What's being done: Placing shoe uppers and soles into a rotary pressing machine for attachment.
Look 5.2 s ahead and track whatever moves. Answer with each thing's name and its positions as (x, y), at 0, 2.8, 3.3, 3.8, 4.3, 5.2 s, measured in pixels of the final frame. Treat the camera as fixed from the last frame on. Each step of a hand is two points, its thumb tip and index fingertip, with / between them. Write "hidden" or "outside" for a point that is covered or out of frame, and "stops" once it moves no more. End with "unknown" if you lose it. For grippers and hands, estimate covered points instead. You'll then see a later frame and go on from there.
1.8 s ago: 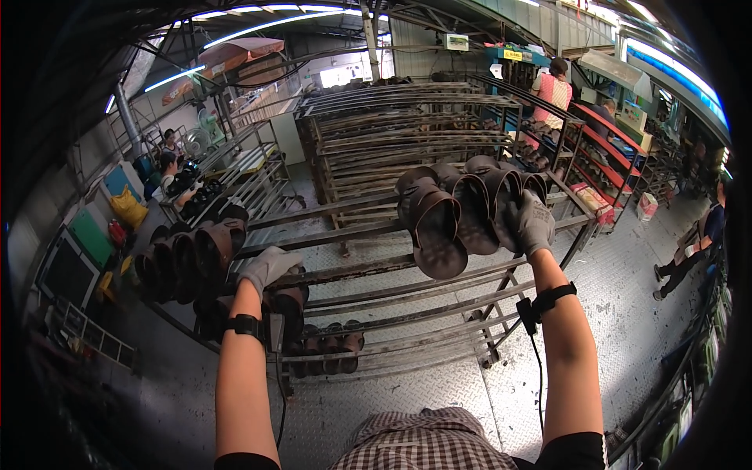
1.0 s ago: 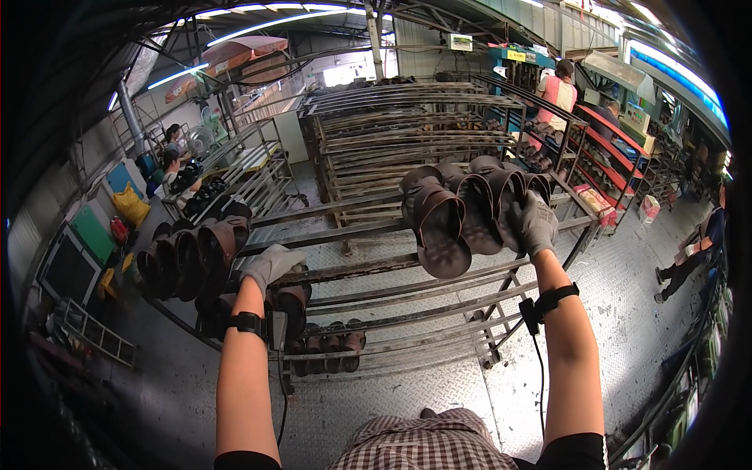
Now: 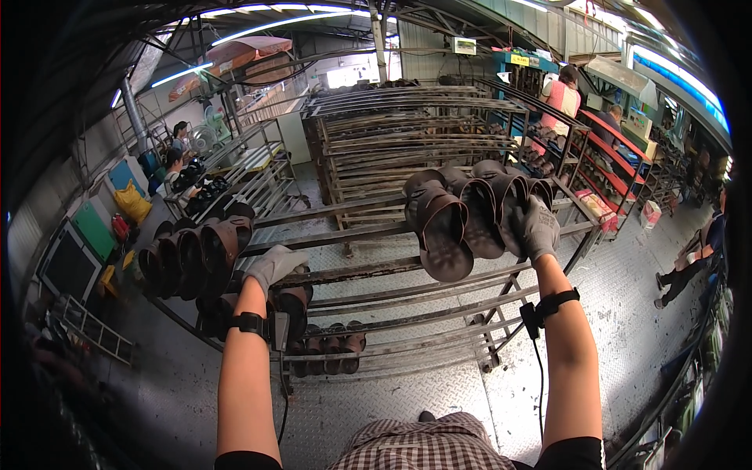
right hand: (517, 206)/(528, 201) (518, 190)/(526, 174) (514, 200)/(525, 196) (522, 203)/(533, 199) stops

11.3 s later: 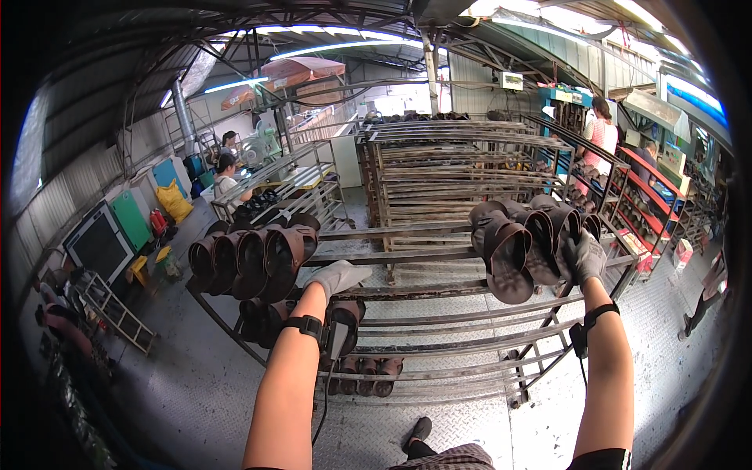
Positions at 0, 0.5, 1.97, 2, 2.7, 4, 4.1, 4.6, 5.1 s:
right hand: (569, 238)/(578, 232) (569, 238)/(578, 233) (569, 239)/(578, 233) (569, 239)/(578, 233) (569, 238)/(578, 232) (571, 238)/(579, 234) (570, 237)/(577, 233) (573, 237)/(582, 231) (561, 222)/(553, 212)

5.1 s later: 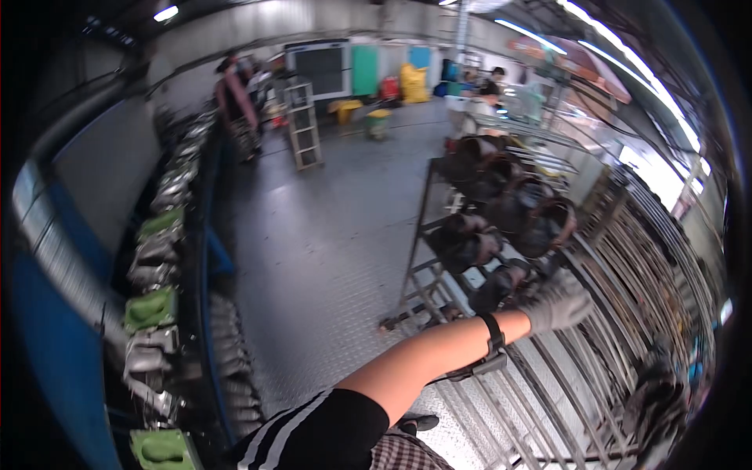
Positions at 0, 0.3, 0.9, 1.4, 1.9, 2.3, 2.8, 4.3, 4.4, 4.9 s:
pair of brown sandal uppers: (442, 330) (442, 330) (442, 330) (442, 330) (424, 300) (442, 313) (348, 337) (231, 297) (224, 289) (204, 234)
pair of dark brown sandal uppers: (461, 359) (461, 359) (461, 359) (461, 359) (451, 333) (463, 345) (387, 341) (310, 237) (301, 239) (248, 206)
left hand: (586, 306)/(576, 302) (478, 356)/(491, 341) (308, 390)/(308, 391) (340, 344)/(336, 339) (410, 301)/(404, 289) (430, 303)/(429, 303) (330, 321)/(330, 324) (219, 284)/(218, 290) (214, 275)/(212, 281) (198, 228)/(199, 232)
right hand: (670, 412)/(676, 399) (622, 405)/(620, 396) (464, 427)/(460, 427) (430, 374)/(441, 372) (433, 324)/(441, 331) (448, 337)/(457, 340) (379, 349)/(380, 345) (307, 233)/(321, 231) (308, 229)/(315, 228) (253, 202)/(251, 204)

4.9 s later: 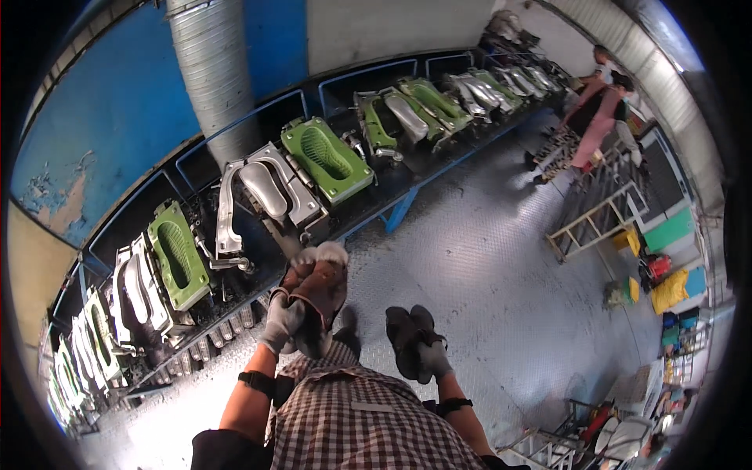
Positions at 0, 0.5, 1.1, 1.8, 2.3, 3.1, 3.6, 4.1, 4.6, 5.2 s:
pair of brown sandal uppers: (315, 294) (404, 215) (437, 160) (467, 101) (504, 84) (516, 64) stops
pair of dark brown sandal uppers: (410, 337) (473, 268) (491, 224) (526, 125) (532, 99) (535, 68) stops
brown sandal upper with blue insole: hidden hidden hidden hidden hidden hidden (497, 70) (466, 65) (475, 100) (480, 98)
silver metal shoe last: (479, 92) (479, 92) (479, 92) (479, 92) (479, 92) (479, 92) (471, 90) (478, 101) (477, 107) (482, 98)
left hand: (301, 299)/(302, 297) (393, 227)/(389, 215) (429, 174)/(420, 169) (463, 108)/(451, 105) (499, 91)/(498, 93) (521, 67)/(517, 72) (465, 85)/(458, 89) (471, 99)/(464, 97) (471, 111)/(470, 111) (476, 85)/(461, 86)
right hand: (419, 344)/(419, 336) (477, 275)/(476, 272) (497, 232)/(498, 229) (528, 136)/(532, 134) (535, 108)/(536, 107) (535, 77)/(535, 74) (512, 76)/(508, 75) (481, 78)/(476, 73) (489, 104)/(483, 100) (486, 102)/(484, 96)

